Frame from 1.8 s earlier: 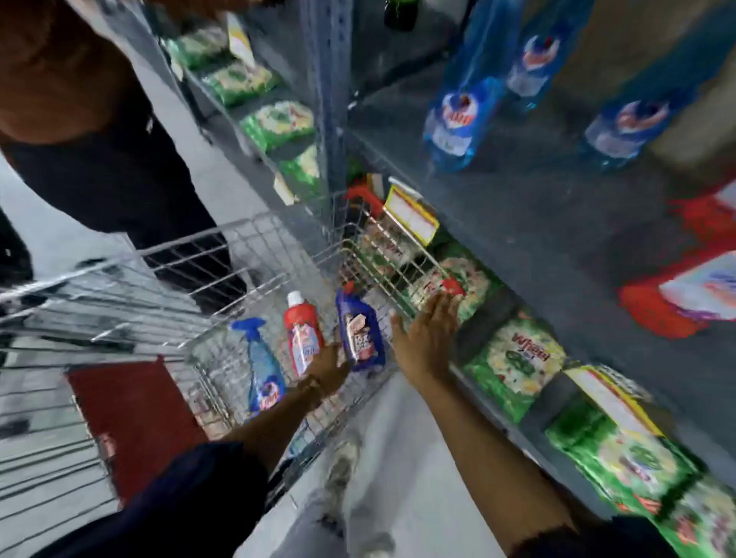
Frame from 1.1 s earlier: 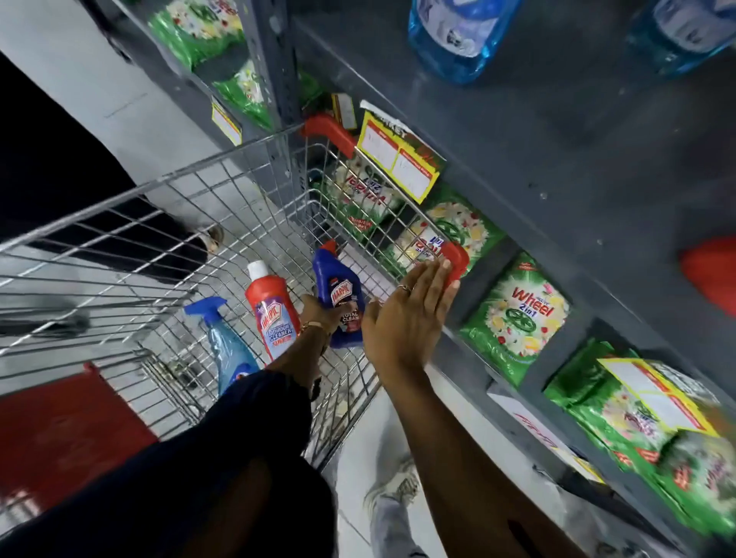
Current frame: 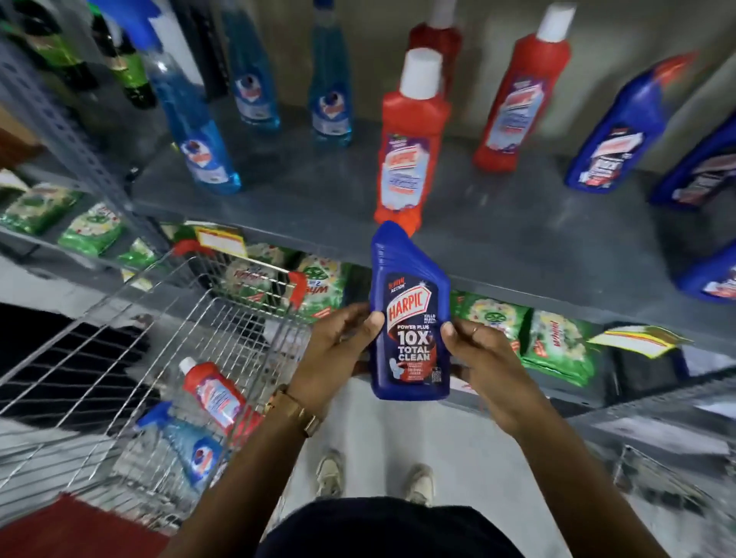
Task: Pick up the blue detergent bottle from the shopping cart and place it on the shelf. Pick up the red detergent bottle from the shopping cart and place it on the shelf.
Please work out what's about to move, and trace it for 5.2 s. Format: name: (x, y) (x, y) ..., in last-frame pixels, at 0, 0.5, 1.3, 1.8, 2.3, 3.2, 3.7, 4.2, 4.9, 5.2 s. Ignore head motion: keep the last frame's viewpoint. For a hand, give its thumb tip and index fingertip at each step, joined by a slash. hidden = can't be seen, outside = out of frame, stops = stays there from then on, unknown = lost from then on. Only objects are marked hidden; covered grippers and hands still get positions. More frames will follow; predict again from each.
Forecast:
dark blue Harpic bottle: (409, 319) (623, 241) (630, 233) stops
red Harpic bathroom cleaner bottle: (219, 398) (219, 398) (219, 398) (219, 398) (221, 397) (252, 314) (454, 312) (537, 194) (535, 183) (535, 183)
left hand: (379, 316)/(389, 311) (604, 253)/(599, 233) (505, 260)/(515, 250) (223, 398)/(222, 396) (230, 400)/(214, 412) (240, 341)/(248, 324) (431, 332)/(446, 323) (508, 224)/(520, 215) (477, 231)/(471, 213) (324, 289)/(328, 279)
right hand: (443, 327)/(425, 324) (652, 274)/(647, 252) (601, 296)/(594, 286) (243, 336)/(251, 338) (218, 342)/(244, 354) (267, 313)/(257, 318) (478, 326)/(461, 326) (551, 227)/(538, 214) (541, 247)/(546, 233) (363, 302)/(349, 303)

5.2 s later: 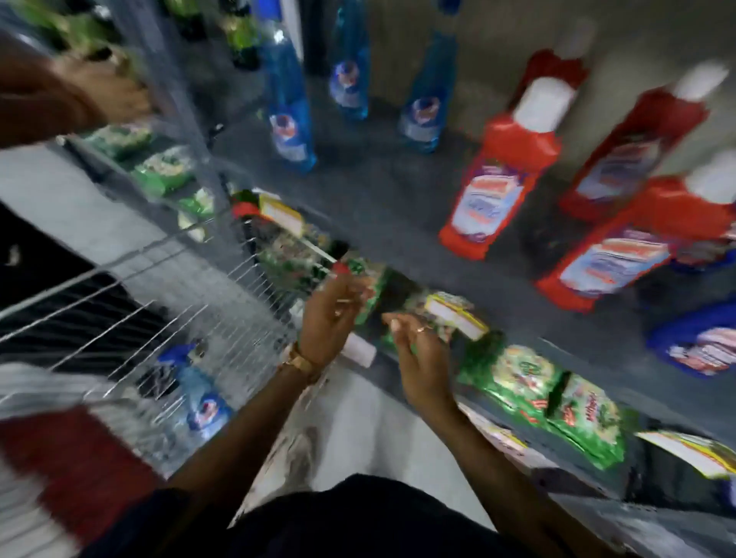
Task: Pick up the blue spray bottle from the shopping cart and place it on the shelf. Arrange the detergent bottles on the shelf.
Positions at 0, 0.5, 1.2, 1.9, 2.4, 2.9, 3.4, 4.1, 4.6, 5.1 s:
dark blue Harpic bottle: (701, 339) (701, 339) (701, 339) (701, 339) (701, 339) (701, 339) (701, 339) (701, 339) (701, 339) (720, 316)
red Harpic bathroom cleaner bottle: (627, 247) (627, 247) (627, 247) (627, 247) (627, 247) (627, 247) (627, 247) (613, 241) stops
blue Colin spray bottle: (200, 397) (187, 404) (199, 393) (307, 267) (381, 241) (373, 153) (374, 141) stops
left hand: (360, 297)/(366, 287) (192, 428)/(179, 432) (211, 417)/(196, 415) (287, 316)/(289, 287) (349, 271)/(361, 256) (340, 179)/(345, 160) (361, 181)/(335, 143) (388, 211)/(340, 149) (417, 223)/(350, 162) (484, 256)/(443, 191)
right hand: (397, 321)/(382, 318) (244, 370)/(248, 374) (225, 371)/(229, 366) (340, 294)/(329, 290) (403, 284)/(397, 272) (381, 194)/(388, 182) (391, 205)/(397, 193) (522, 269)/(583, 271) (557, 271)/(632, 298) (633, 316)/outside

